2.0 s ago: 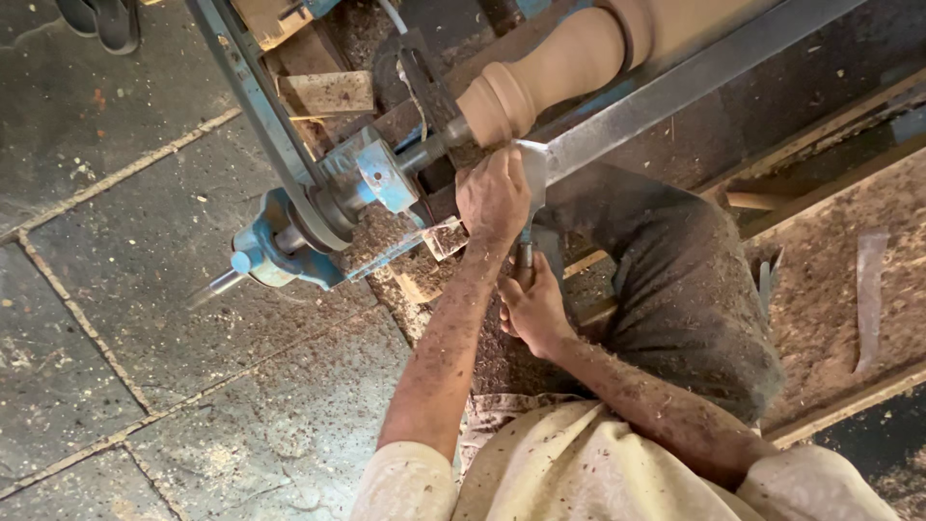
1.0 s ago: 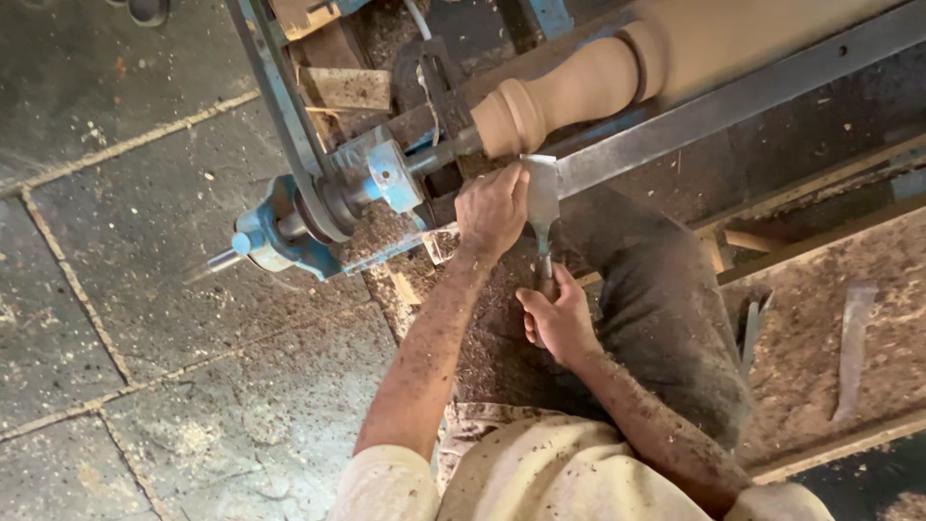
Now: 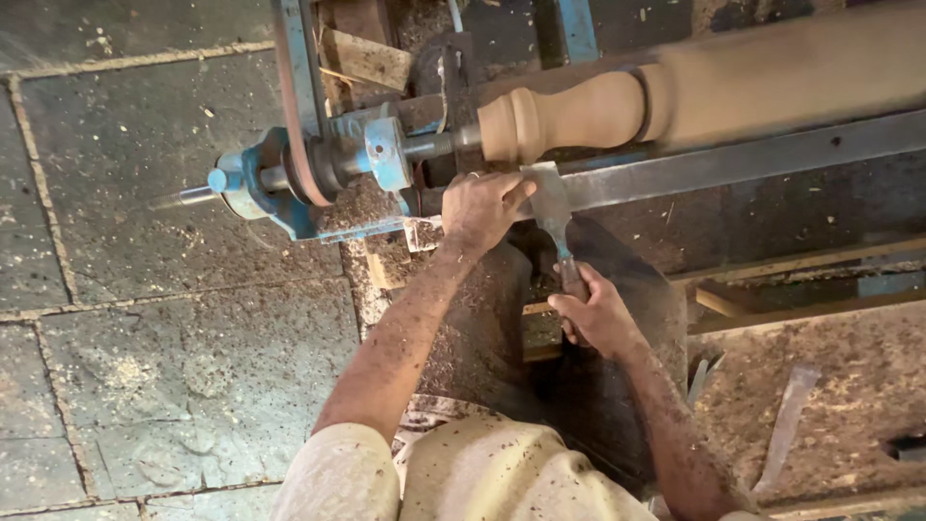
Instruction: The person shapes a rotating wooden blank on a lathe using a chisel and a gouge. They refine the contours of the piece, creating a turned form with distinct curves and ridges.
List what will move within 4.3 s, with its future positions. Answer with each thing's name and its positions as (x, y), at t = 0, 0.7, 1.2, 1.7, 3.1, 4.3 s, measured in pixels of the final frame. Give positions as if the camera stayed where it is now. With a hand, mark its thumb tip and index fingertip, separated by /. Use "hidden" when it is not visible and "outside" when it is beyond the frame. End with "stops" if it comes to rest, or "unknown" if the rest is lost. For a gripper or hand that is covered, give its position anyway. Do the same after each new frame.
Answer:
wide flat chisel with wooden handle: (560, 242) (536, 249) (544, 249) (583, 234) (607, 221) (600, 223)
left hand: (533, 189)/(523, 180) (523, 183)/(515, 184) (523, 185)/(514, 184) (530, 191)/(524, 183) (536, 230)/(575, 199) (536, 228)/(568, 196)
right hand: (552, 300)/(554, 271) (509, 303)/(520, 278) (525, 305)/(533, 281) (592, 294)/(586, 263) (633, 272)/(630, 229) (630, 275)/(627, 233)

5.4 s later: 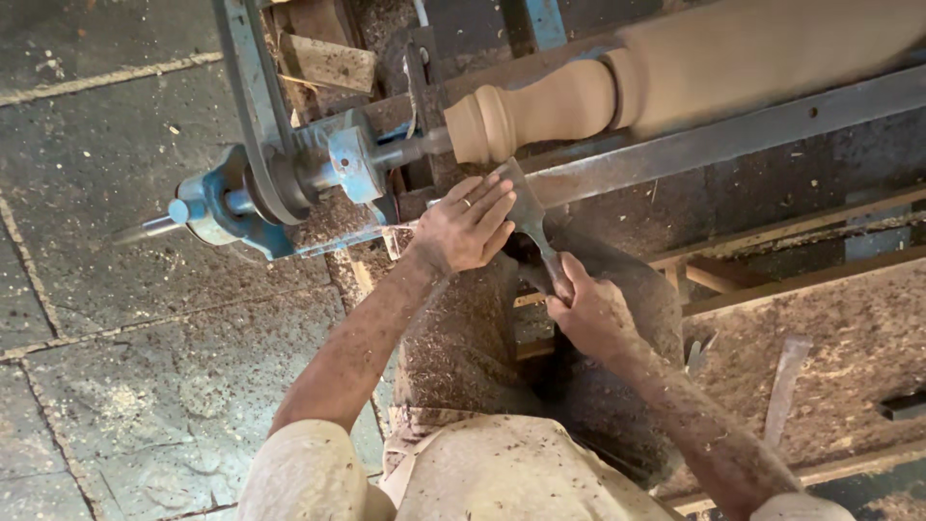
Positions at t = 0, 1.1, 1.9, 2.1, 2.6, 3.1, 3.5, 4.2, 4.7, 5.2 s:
wide flat chisel with wooden handle: (541, 242) (658, 287) (768, 386) stops
narrow flat steel chisel with pointed tang: (693, 359) (693, 359) (693, 359) (693, 359) (731, 372) (587, 248) (565, 234) stops
left hand: (508, 223)/(507, 193) (382, 317)/(384, 285) (392, 308)/(383, 290) (447, 269)/(431, 234) (752, 335)/(755, 259) (606, 278)/(591, 293) (515, 220)/(549, 186) (517, 214)/(537, 175) stops
right hand: (553, 299)/(566, 255) (629, 345)/(644, 335) (655, 386)/(672, 385) (629, 385)/(640, 378) (721, 395)/(728, 394) (602, 294)/(610, 267) (579, 266)/(566, 270) (569, 263)/(564, 229) stops

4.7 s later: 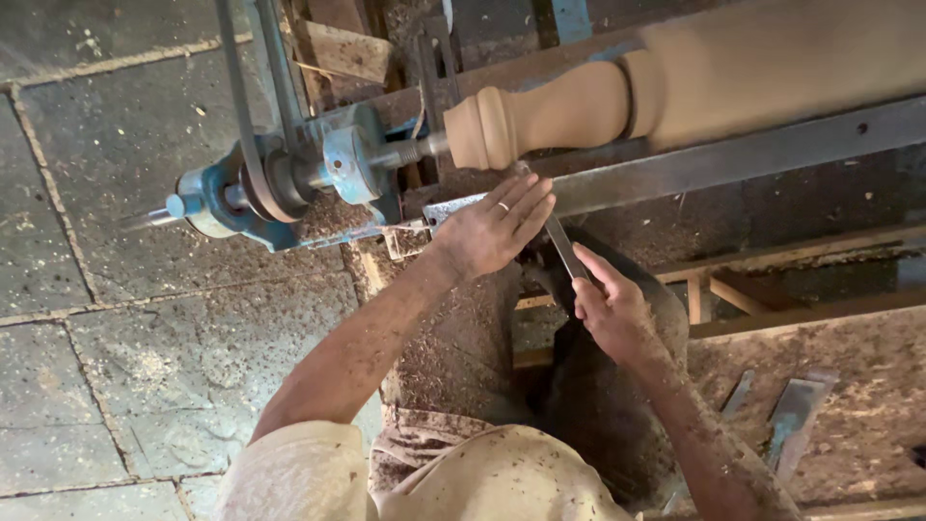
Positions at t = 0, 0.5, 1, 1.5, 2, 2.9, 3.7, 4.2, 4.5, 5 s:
narrow flat steel chisel with pointed tang: (566, 252) (566, 255) (565, 255) (580, 250) (585, 229) (581, 233) (569, 250) (550, 264) (537, 271) (514, 284)
left hand: (520, 233)/(546, 196) (520, 235)/(544, 197) (522, 235)/(544, 198) (519, 240)/(560, 210) (521, 234)/(558, 198) (520, 233)/(552, 198) (534, 239)/(543, 208) (534, 239)/(533, 212) (529, 236)/(525, 214) (522, 232)/(514, 219)
right hand: (576, 283)/(575, 247) (575, 283)/(574, 247) (575, 284)/(574, 247) (593, 274)/(592, 253) (606, 248)/(598, 220) (599, 251)/(593, 223) (585, 268)/(586, 240) (560, 281)/(565, 252) (544, 288)/(553, 259) (517, 297)/(530, 271)

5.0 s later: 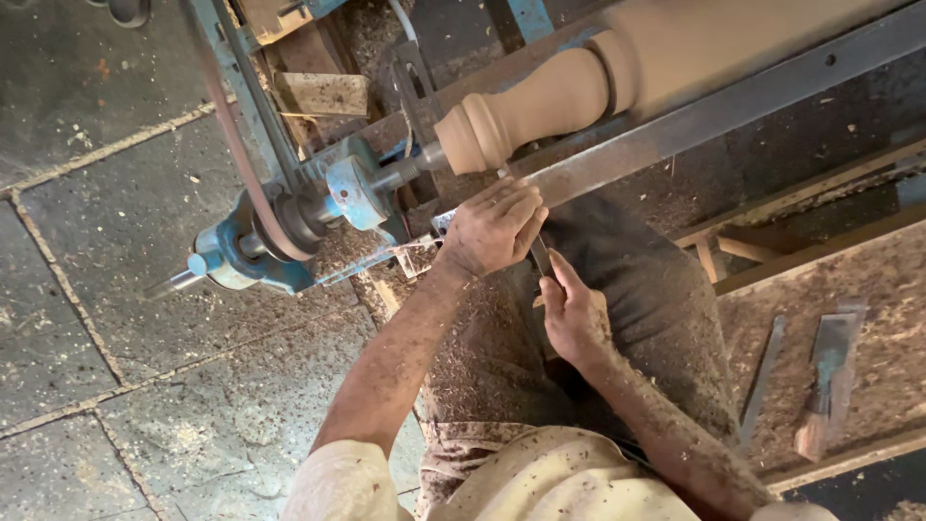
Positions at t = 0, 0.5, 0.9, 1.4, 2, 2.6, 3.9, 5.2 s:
narrow flat steel chisel with pointed tang: (544, 265) (521, 282) (509, 292) (491, 290) (487, 291) (498, 289) (553, 269) (584, 228)
left hand: (544, 211)/(534, 202) (538, 207)/(526, 204) (534, 234)/(534, 214) (526, 222)/(525, 207) (521, 218)/(520, 203) (519, 215)/(518, 200) (530, 237)/(520, 201) (533, 242)/(534, 189)
right hand: (547, 280)/(553, 254) (511, 294)/(529, 262) (513, 282)/(497, 285) (492, 280)/(484, 261) (489, 279)/(488, 253) (499, 279)/(496, 251) (550, 266)/(537, 244) (593, 238)/(574, 217)

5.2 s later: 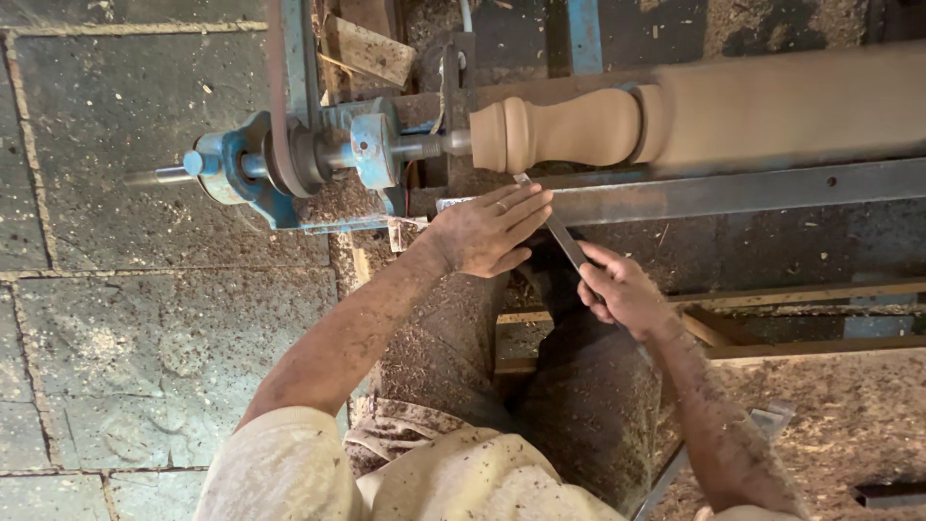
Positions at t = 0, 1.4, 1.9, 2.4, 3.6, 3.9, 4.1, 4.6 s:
narrow flat steel chisel with pointed tang: (577, 258) (494, 278) (482, 281) (479, 280) (478, 276) (490, 271) (541, 291) (571, 269)
left hand: (527, 255)/(544, 205) (494, 244)/(516, 219) (503, 243)/(512, 213) (504, 243)/(510, 212) (504, 242)/(512, 212) (508, 243)/(522, 214) (519, 243)/(555, 222) (542, 245)/(572, 214)
right hand: (583, 269)/(570, 245) (497, 291)/(497, 266) (476, 288)/(496, 256) (474, 286)/(497, 255) (472, 284)/(495, 254) (480, 284)/(493, 254) (535, 292)/(522, 279) (585, 281)/(572, 257)

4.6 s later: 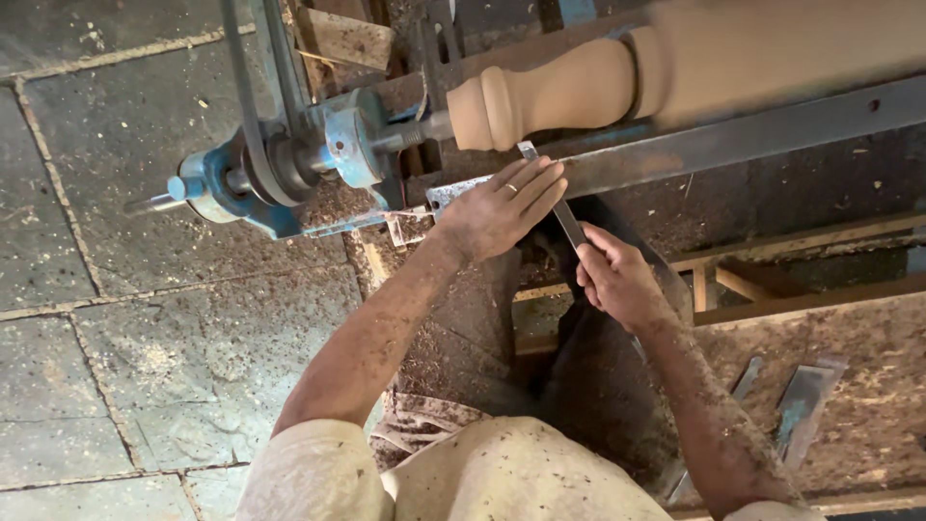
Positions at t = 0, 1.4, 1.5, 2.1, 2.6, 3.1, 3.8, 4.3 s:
narrow flat steel chisel with pointed tang: (576, 236) (674, 362) stops
long round-nosed steel gouge: (735, 394) (759, 416) (771, 406) (543, 255) (544, 235) (546, 236) (547, 237) (551, 245)
left hand: (531, 216)/(557, 180) (645, 308)/(639, 272) (559, 246)/(540, 197) (511, 212)/(537, 182) (519, 208)/(534, 178) stops
right hand: (582, 248)/(568, 224) (716, 412)/(710, 414) (720, 408)/(713, 406) (569, 296)/(569, 259) (572, 294)/(572, 255) (568, 293)/(568, 254) (568, 293)/(568, 255) (561, 290)/(563, 252)

